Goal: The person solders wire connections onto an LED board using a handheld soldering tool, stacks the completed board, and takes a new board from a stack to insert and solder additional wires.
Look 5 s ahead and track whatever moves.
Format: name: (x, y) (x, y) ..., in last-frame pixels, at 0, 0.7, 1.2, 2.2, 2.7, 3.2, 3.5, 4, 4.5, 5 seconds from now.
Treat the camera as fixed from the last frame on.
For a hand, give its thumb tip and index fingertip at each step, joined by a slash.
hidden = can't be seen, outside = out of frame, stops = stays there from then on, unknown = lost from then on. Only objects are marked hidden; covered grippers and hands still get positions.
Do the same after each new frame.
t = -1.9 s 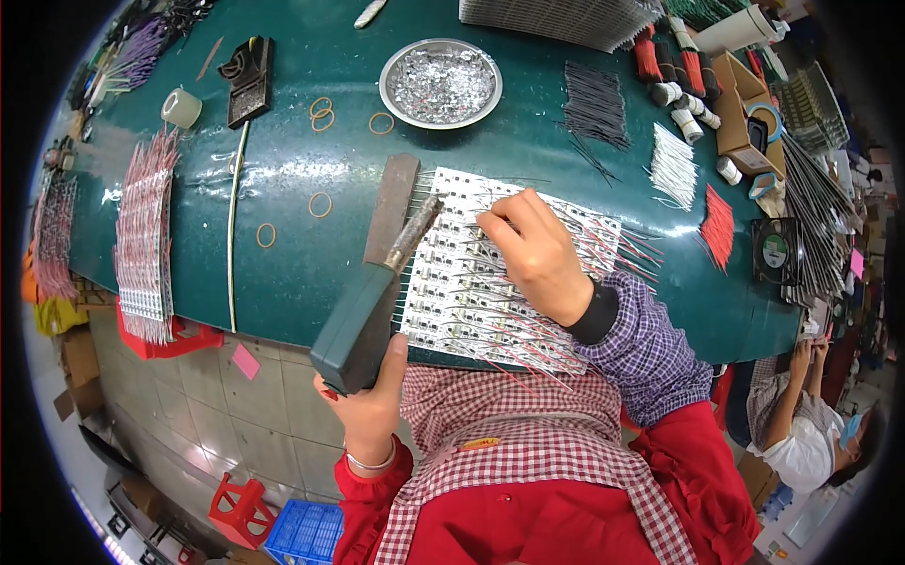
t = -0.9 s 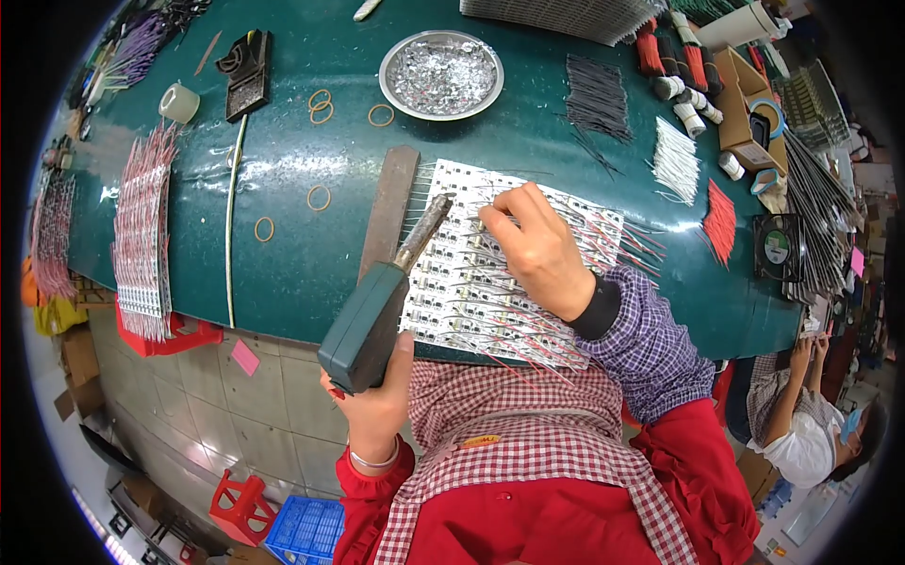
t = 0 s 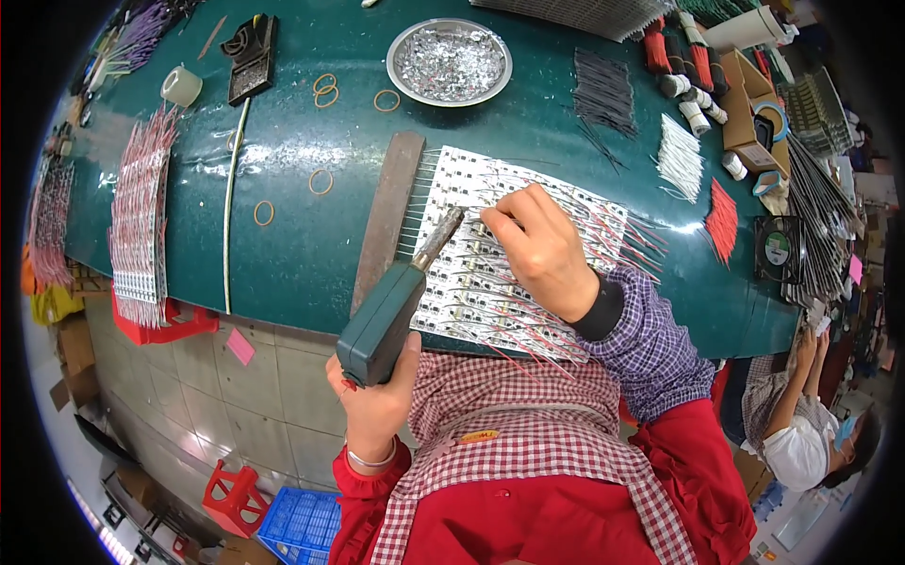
dark green soldering gun: (387, 309) (373, 324) (381, 330) (370, 343) (382, 346) (377, 350) (374, 354) (376, 361) stops
small bunch of white wires: (491, 212) (491, 214) (486, 229) (481, 236) (480, 245) (480, 245) (481, 244) (483, 251) (477, 260) (478, 261)
left hand: (408, 338)/(393, 323) (395, 351)/(379, 328) (405, 356)/(387, 337) (402, 367)/(385, 352) (405, 371)/(386, 353) (406, 376)/(392, 361) (404, 377)/(387, 362) (407, 386)/(394, 376) stops
right hand: (509, 234)/(490, 212) (508, 235)/(487, 214) (500, 253)/(487, 235) (497, 262)/(483, 244) (496, 266)/(482, 251) (495, 266)/(483, 249) (496, 260)/(479, 246) (499, 273)/(485, 255) (494, 281)/(480, 264) (494, 282)/(481, 263)

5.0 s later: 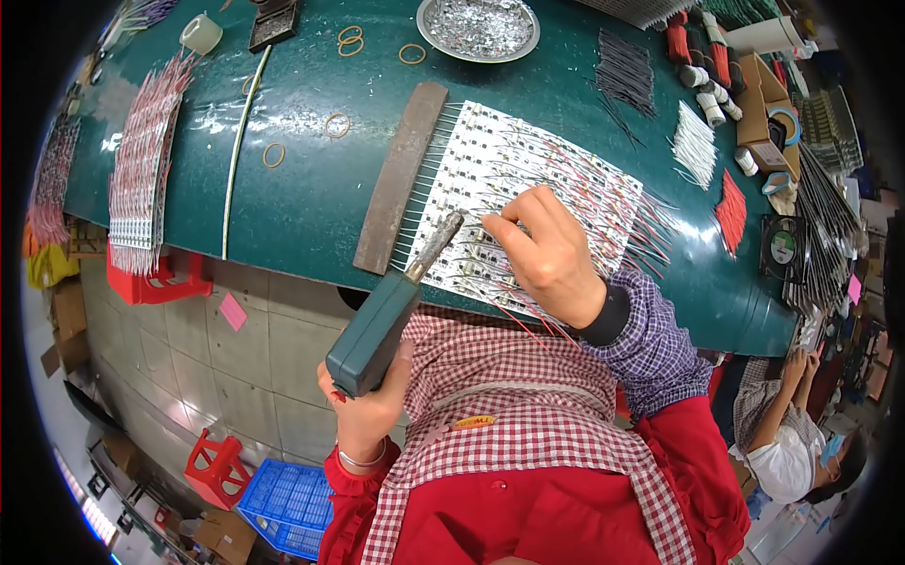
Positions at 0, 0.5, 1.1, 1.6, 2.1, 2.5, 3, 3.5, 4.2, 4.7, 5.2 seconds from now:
dark green soldering gun: (380, 319) (366, 328) (378, 333) (367, 339) (366, 347) (376, 348) (359, 355) (340, 333) (343, 342) (358, 359) (381, 358)
small bunch of white wires: (491, 219) (489, 223) (484, 233) (485, 232) (479, 245) (479, 247) (480, 246) hidden hidden hidden hidden
short white wire: hidden hidden hidden hidden hidden hidden hidden hidden (671, 163) (479, 267) (475, 260)
left hand: (404, 351)/(391, 337) (398, 353)/(382, 339) (402, 363)/(389, 352) (395, 363)/(381, 345) (396, 373)/(381, 360) (400, 376)/(387, 366) (382, 377)/(367, 358) (370, 356)/(353, 332) (369, 364)/(352, 343) (390, 382)/(369, 363) (405, 383)/(390, 371)
right hand: (505, 243)/(494, 221) (506, 245)/(491, 225) (498, 253)/(486, 236) (500, 250)/(488, 237) (492, 260)/(483, 250) (488, 255)/(481, 250) (487, 255)/(481, 248) (638, 184)/(644, 175) (674, 171)/(676, 169) (476, 268)/(480, 263) (481, 263)/(482, 257)

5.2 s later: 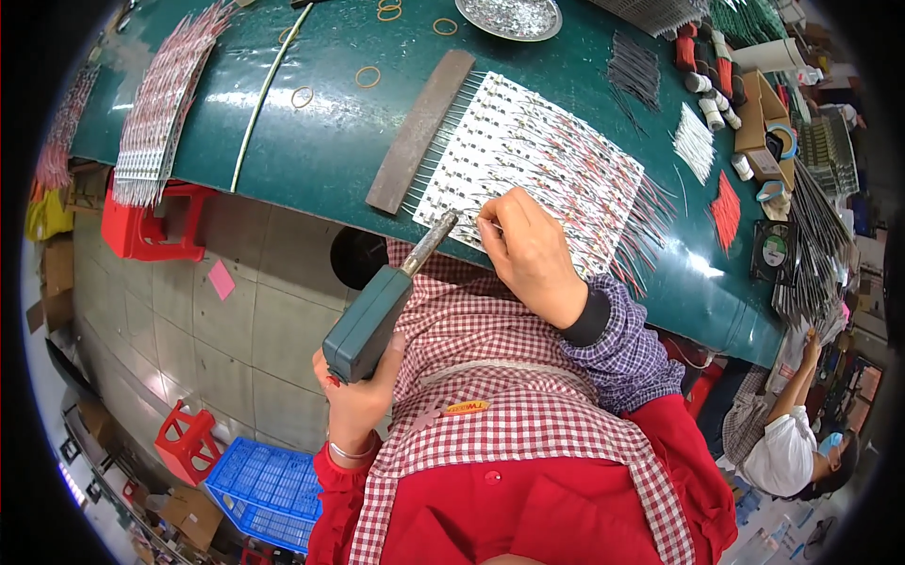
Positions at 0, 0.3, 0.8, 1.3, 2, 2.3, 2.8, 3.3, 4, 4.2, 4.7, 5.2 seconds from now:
dark green soldering gun: (375, 311) (366, 316) (358, 314) (325, 295) (350, 314) (360, 320) (372, 319) (199, 398) (352, 319) stops
short white wire: (682, 189) (682, 189) (682, 189) (676, 175) (489, 240) (475, 235) stops
left hand: (396, 340)/(383, 326) (392, 341)/(378, 328) (375, 341)/(361, 320) (357, 318)/(344, 291) (381, 341)/(359, 319) (384, 346)/(368, 325) (395, 347)/(382, 339) (241, 397)/(206, 371) (377, 349)/(358, 324) (380, 348)/(364, 326) stops
right hand: (486, 224)/(488, 217) (485, 226)/(487, 218) (481, 225)/(487, 219) (668, 178)/(678, 176) (489, 231)/(486, 224) (474, 232)/(479, 226) stops

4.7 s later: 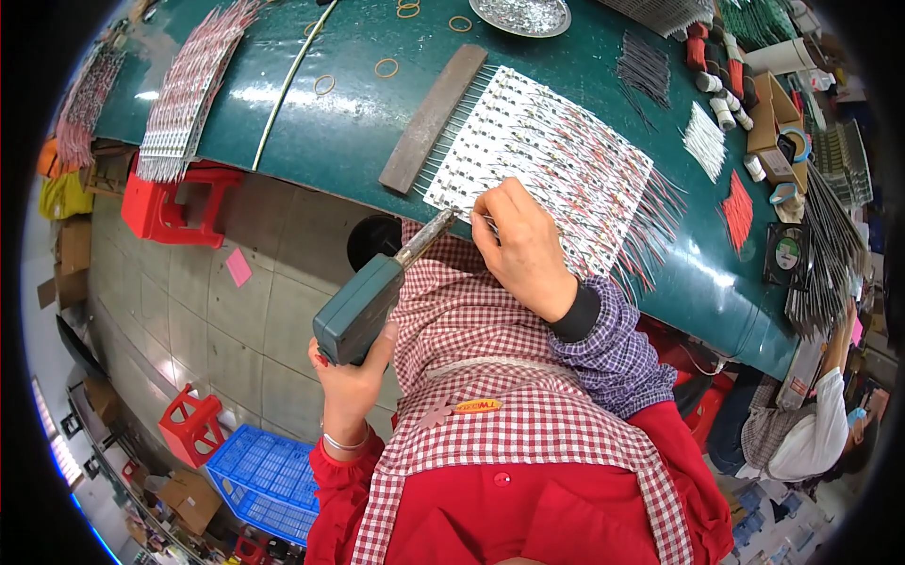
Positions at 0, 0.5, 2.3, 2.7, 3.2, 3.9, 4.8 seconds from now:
dark green soldering gun: (366, 298) (365, 298) (327, 133) (330, 136) (333, 137) (349, 149) (439, 155)
small bunch of red wires: hidden hidden (731, 196) (730, 199) (740, 192) (635, 118) (534, 109)
left hand: (386, 328)/(373, 308) (384, 328)/(372, 310) (361, 149)/(346, 136) (369, 159)/(349, 141) (378, 165)/(358, 144) (389, 178)/(363, 141) (457, 187)/(444, 164)
right hand: (479, 217)/(482, 212) (478, 218)/(483, 212) (731, 200)/(733, 195) (731, 201)/(735, 197) (745, 210)/(741, 197) (659, 139)/(644, 121) (555, 130)/(537, 102)

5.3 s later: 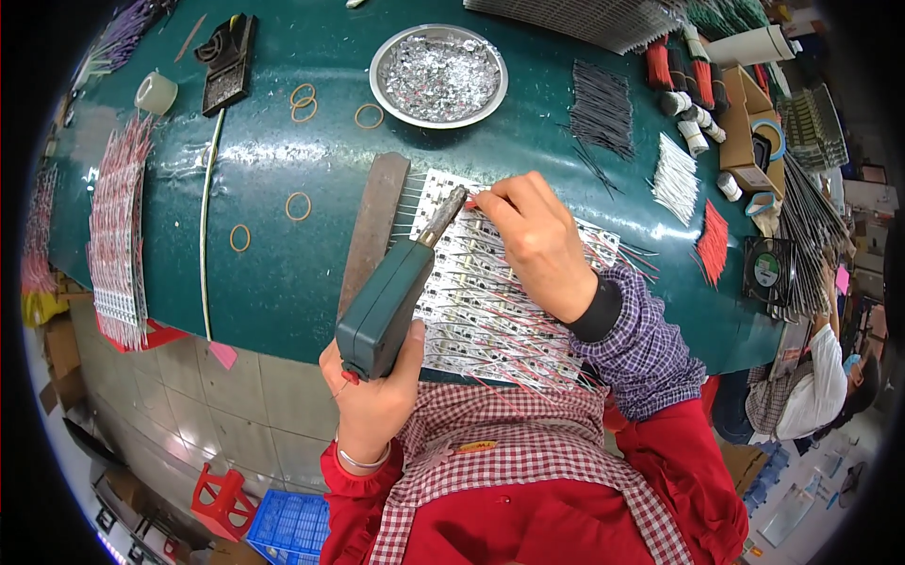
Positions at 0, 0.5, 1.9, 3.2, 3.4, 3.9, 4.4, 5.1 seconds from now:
dark green soldering gun: (392, 294) (386, 299) (375, 316) (371, 323) (374, 328) (384, 325) (370, 325) (356, 347)
small bunch of red wires: (477, 202) (475, 201) (474, 218) (470, 226) (468, 231) (467, 229) (467, 229) (463, 249)
left hand: (416, 328)/(397, 308) (416, 332)/(395, 312) (400, 348)/(384, 329) (400, 353)/(381, 334) (398, 359)/(381, 340) (406, 359)/(390, 341) (393, 359)/(379, 344) (384, 374)/(364, 349)
right hand: (505, 221)/(480, 196) (496, 222)/(483, 199) (496, 238)/(483, 215) (492, 248)/(481, 227) (490, 250)/(477, 230) (496, 246)/(472, 225) (494, 247)/(473, 226) (486, 268)/(473, 250)

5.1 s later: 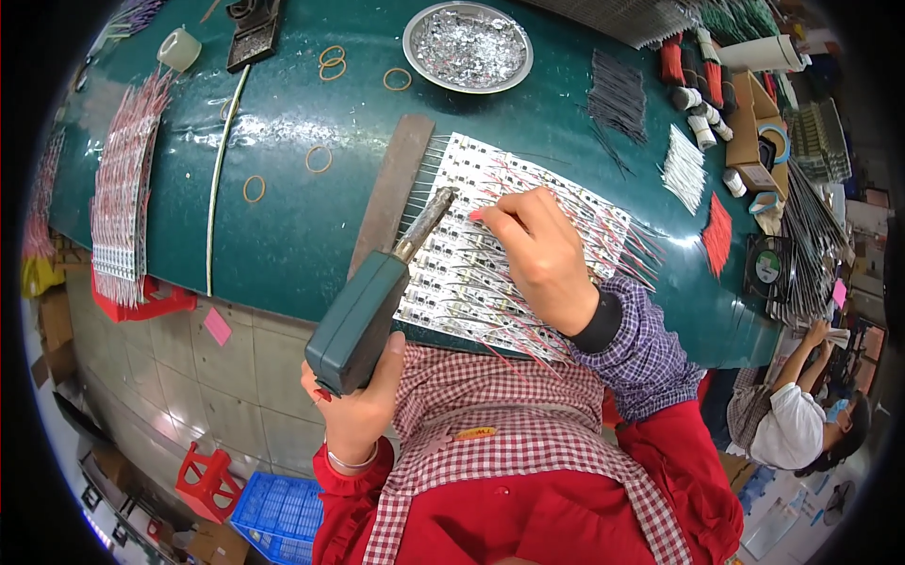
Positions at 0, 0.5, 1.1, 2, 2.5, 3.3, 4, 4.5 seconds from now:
dark green soldering gun: (363, 307) (386, 305) (365, 315) (380, 321) (361, 333) (373, 338) (362, 346) (360, 351)
small bunch of red wires: (479, 215) (481, 214) (481, 213) (475, 227) (475, 227) (469, 243) (468, 242) (468, 255)
left hand: (390, 338)/(373, 309) (410, 339)/(392, 314) (393, 344)/(373, 317) (401, 354)/(387, 340) (390, 361)/(378, 343) (397, 370)/(383, 359) (388, 373)/(376, 358) (389, 378)/(375, 364)
right hand: (500, 236)/(490, 215) (509, 232)/(486, 210) (507, 233)/(487, 211) (495, 246)/(487, 230) (494, 249)/(485, 228) (488, 262)/(483, 246) (492, 262)/(475, 240) (493, 275)/(479, 254)

